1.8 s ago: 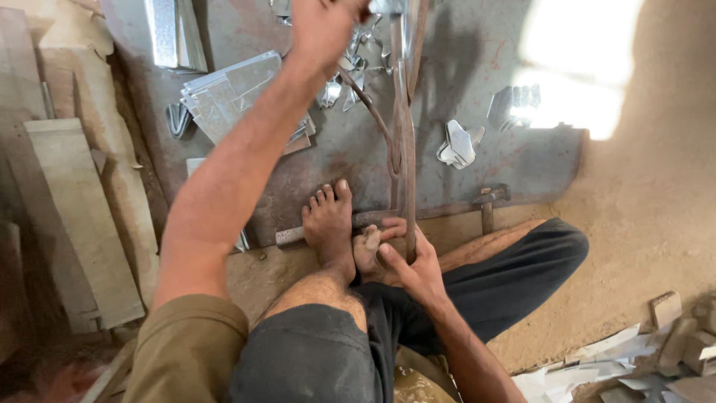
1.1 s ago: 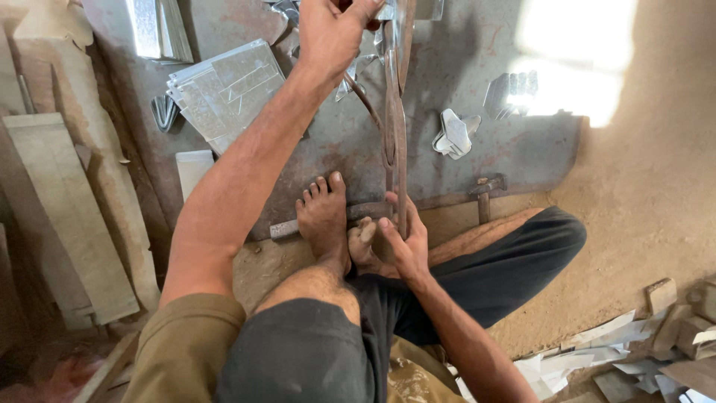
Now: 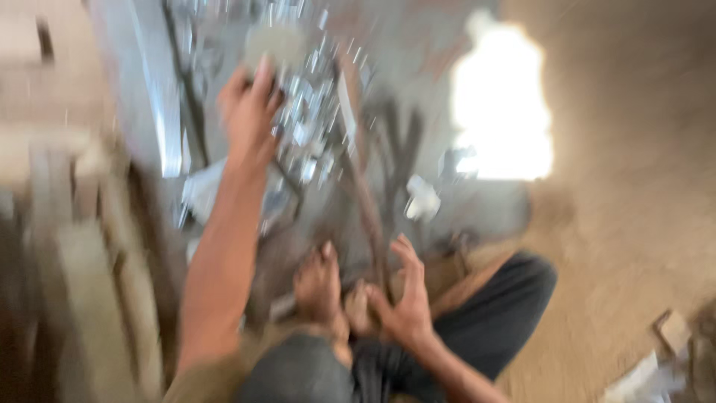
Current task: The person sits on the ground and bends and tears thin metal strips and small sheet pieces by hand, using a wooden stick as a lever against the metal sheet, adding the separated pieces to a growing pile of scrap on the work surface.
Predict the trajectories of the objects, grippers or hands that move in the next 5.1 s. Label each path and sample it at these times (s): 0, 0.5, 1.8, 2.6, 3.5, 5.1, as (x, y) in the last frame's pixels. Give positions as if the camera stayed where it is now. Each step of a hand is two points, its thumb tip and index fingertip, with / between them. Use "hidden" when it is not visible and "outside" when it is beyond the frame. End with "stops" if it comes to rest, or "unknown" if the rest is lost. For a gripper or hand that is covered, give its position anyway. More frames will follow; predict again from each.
small shiny sheet metal piece: (276, 48) (345, 243) (382, 258) (349, 244) (365, 225) hidden
left hand: (267, 68)/(268, 88) (317, 244)/(325, 241) (357, 257)/(387, 226) (354, 255)/(360, 226) (351, 246)/(347, 194) unknown
right hand: (372, 290)/(398, 247) (346, 254)/(345, 258) (365, 261)/(368, 263) (334, 268)/(356, 209) (368, 230)/(368, 230) (370, 295)/(379, 276)

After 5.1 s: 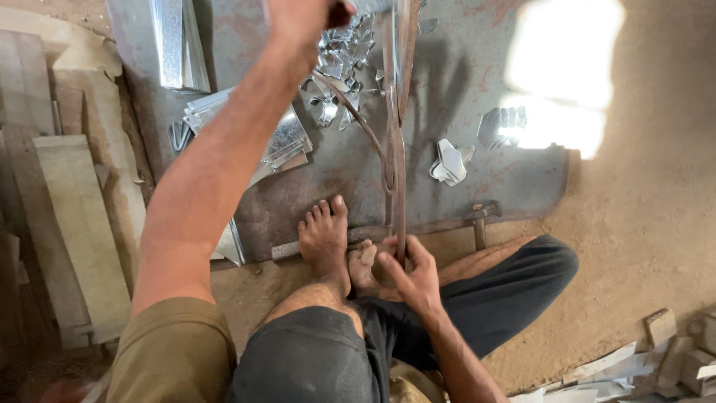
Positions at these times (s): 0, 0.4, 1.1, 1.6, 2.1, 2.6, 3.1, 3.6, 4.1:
small shiny sheet metal piece: hidden (380, 31) (394, 34) (392, 38) (387, 43) (390, 48) (397, 48) (383, 47) (382, 49)
right hand: (377, 257)/(388, 239) (380, 256)/(378, 252) (379, 247)/(378, 226) (388, 244)/(378, 233) (383, 257)/(377, 243) (377, 250)/(378, 236) (382, 245)/(383, 228) (393, 236)/(391, 216) (379, 220)/(391, 198)

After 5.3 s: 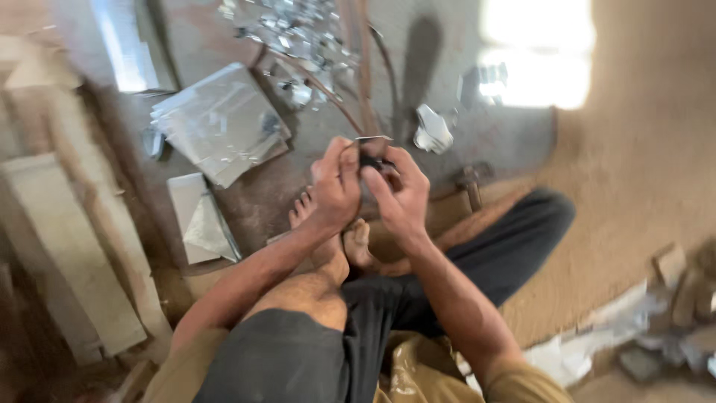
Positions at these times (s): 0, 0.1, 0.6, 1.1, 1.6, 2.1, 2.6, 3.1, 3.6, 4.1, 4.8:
large rusty metal shears: (362, 78) (362, 78) (362, 78) (362, 78) (362, 78) (362, 78) (362, 78) (362, 78) (362, 78) (362, 78) (369, 94)
small shiny sheet metal piece: (373, 151) (368, 157) (474, 84) (461, 87) stops
small shiny sheet metal piece: hidden hidden hidden hidden hidden (309, 150) (383, 207) (364, 196) (353, 190) (338, 114) (341, 16)
left hand: (352, 146)/(356, 156) (358, 157)/(359, 161) (449, 385)/(489, 364) (281, 165)/(284, 169) (261, 126)/(246, 100) (314, 168)/(296, 145) (349, 236)/(331, 153) (373, 230)/(369, 171) (358, 191)/(362, 166) (362, 139)/(333, 82) (336, 57)/outside
right hand: (372, 174)/(378, 159) (372, 164)/(377, 162) (480, 73)/(486, 72) (434, 165)/(440, 160) (422, 168)/(425, 163) (376, 204)/(394, 177) (386, 220)/(377, 161) (388, 185)/(363, 173) (344, 219)/(347, 150) (350, 183)/(386, 122) (375, 240)/(370, 234)

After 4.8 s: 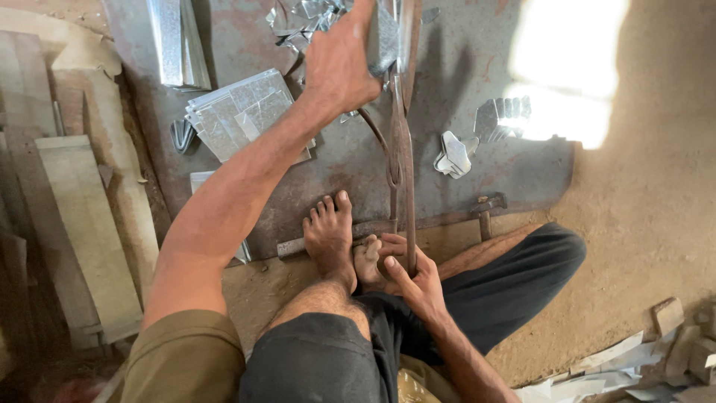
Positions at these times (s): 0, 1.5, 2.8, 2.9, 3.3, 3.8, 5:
small shiny sheet metal piece: (383, 39) (389, 49) (382, 194) (398, 195) (361, 78) (366, 35) (365, 48)
left hand: (371, 77)/(367, 5) (383, 92)/(363, 29) (388, 214)/(393, 172) (383, 208)/(396, 182) (341, 86)/(337, 99) (351, 34)/(342, 51) (354, 57)/(352, 66)
right hand: (388, 259)/(382, 252) (386, 233)/(412, 203) (369, 229)/(377, 172) (387, 237)/(395, 161) (382, 208)/(429, 157) (389, 258)/(381, 250) (384, 234)/(408, 201)

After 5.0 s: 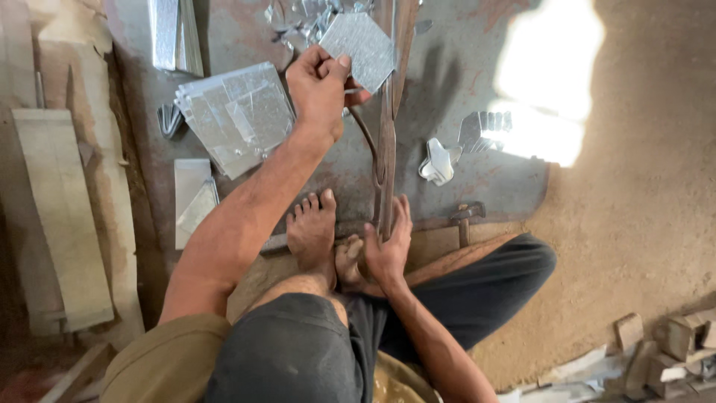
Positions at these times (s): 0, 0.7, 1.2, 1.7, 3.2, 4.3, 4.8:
large rusty metal shears: (388, 118) (391, 90) (391, 90) (391, 90) (387, 120) (390, 126) (390, 126)
small shiny sheet metal piece: (359, 52) (345, 196) (346, 189) (365, 157) (372, 14) (372, 41) (373, 41)
left hand: (348, 59)/(345, 67) (341, 194)/(337, 166) (355, 183)/(347, 145) (370, 164)/(326, 108) (366, 20)/outside (367, 46)/(365, 22) (367, 42)/(367, 17)
right hand: (365, 234)/(391, 204) (345, 214)/(348, 205) (340, 208)/(363, 168) (362, 171)/(367, 167) (372, 238)/(380, 215) (369, 235)/(381, 206) (373, 230)/(375, 215)

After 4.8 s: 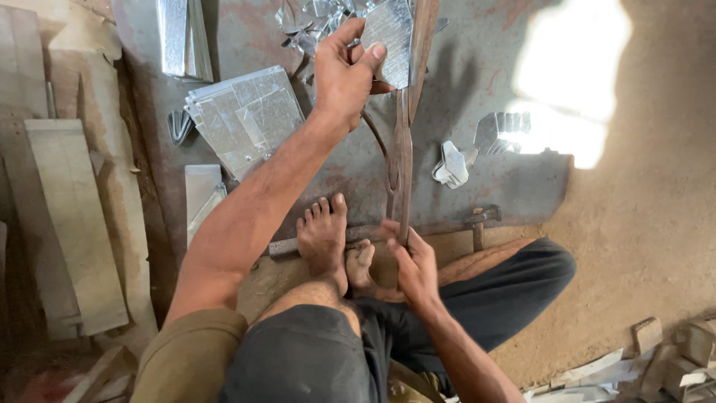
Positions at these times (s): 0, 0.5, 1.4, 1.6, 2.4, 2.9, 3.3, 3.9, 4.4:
small shiny sheet metal piece: (387, 43) (262, 9) (367, 28) (380, 11) (415, 39) (414, 35) (411, 34) outside (383, 70)
left hand: (381, 43)/(381, 18) outside (348, 38)/(345, 52) outside/(365, 9) (399, 35)/(391, 40) (400, 38)/(387, 48) (400, 39)/(395, 45) (381, 8)/(382, 10) (366, 75)/(358, 83)
right hand: (386, 235)/(388, 220) (390, 241)/(435, 201) (384, 214)/(405, 192) (374, 269)/(388, 243) (381, 258)/(380, 238) (376, 250)/(377, 235) (379, 254)/(378, 242) (376, 270)/(381, 252) (394, 243)/(427, 211)

